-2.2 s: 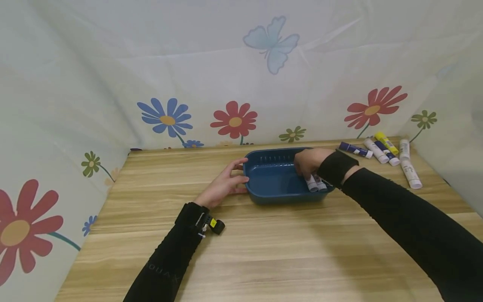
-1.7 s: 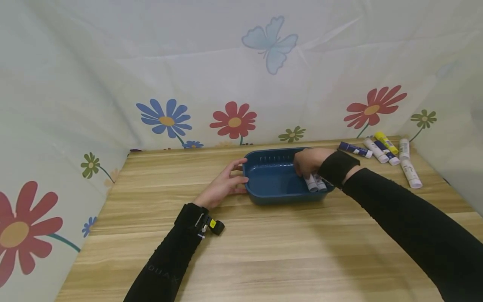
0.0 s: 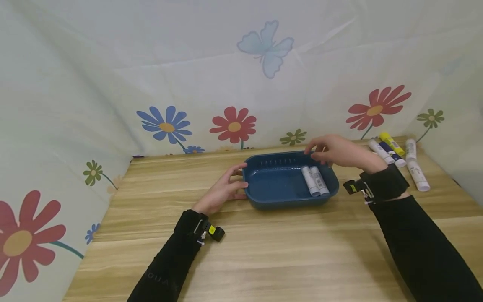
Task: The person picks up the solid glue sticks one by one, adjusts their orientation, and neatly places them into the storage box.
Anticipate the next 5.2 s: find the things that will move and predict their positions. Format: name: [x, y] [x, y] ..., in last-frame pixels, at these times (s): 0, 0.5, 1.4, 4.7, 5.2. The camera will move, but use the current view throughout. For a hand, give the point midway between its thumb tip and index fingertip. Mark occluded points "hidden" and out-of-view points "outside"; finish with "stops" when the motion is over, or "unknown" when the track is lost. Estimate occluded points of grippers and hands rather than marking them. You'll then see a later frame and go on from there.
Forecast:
white glue stick: [418, 176] [418, 176] hidden hidden [409, 161]
right hand: [310, 156] [313, 156] [363, 141] unknown

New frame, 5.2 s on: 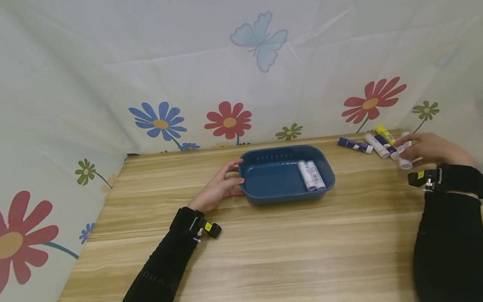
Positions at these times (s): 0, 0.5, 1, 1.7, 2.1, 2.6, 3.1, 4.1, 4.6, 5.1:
white glue stick: [405, 154] [371, 143] [348, 145] [327, 149] [313, 155] [307, 157] [299, 163] [298, 162] [299, 167] [300, 171]
right hand: [396, 151] [364, 140] [341, 144] [321, 150] [309, 155] [304, 157] [295, 162] [294, 161] [294, 166] [294, 171]

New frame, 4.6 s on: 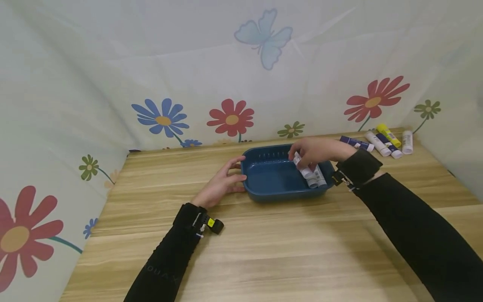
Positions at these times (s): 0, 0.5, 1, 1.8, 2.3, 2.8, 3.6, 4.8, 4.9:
white glue stick: [302, 165] [302, 169] [303, 172] [300, 176] [299, 176] [298, 176] [294, 175] stops
right hand: [296, 164] [296, 169] [297, 171] [297, 173] [296, 173] [295, 173] [297, 154] [315, 136] [317, 136]

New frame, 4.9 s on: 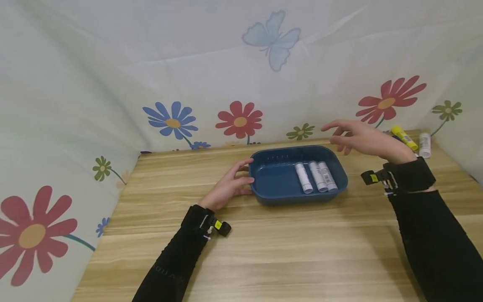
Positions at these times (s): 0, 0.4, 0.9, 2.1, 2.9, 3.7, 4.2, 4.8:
right hand: [326, 138] [333, 137] [350, 131] [359, 141] [358, 144] [361, 153] [361, 157] [358, 153]

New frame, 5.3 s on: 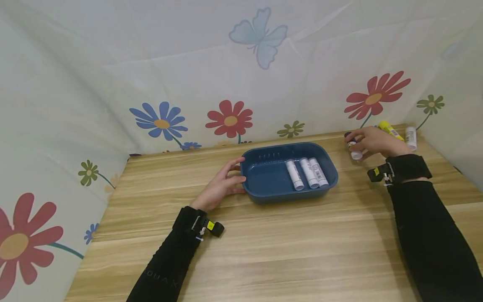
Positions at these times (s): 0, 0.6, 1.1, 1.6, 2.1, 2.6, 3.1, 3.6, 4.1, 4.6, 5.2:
navy blue glue stick with white base: [353, 146] [350, 140] [349, 137] [342, 136] [334, 136] [326, 137] [315, 138] [306, 142] [300, 152] [300, 152] [294, 157]
right hand: [347, 145] [345, 141] [342, 138] [336, 138] [328, 139] [321, 140] [310, 141] [303, 145] [298, 154] [297, 156] [292, 159]

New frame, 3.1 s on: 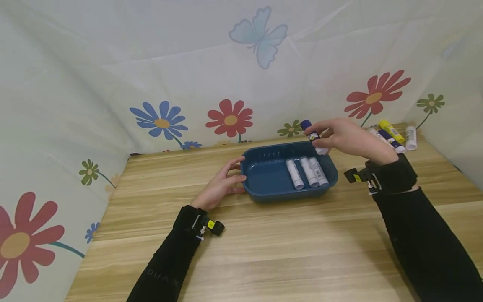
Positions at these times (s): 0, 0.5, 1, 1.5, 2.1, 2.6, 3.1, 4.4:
navy blue glue stick with white base: [315, 138] [306, 141] [300, 151] [300, 152] [294, 156] [294, 160] [292, 167] [291, 177]
right hand: [310, 140] [303, 144] [298, 153] [297, 155] [292, 159] [288, 160] [287, 167] [287, 175]

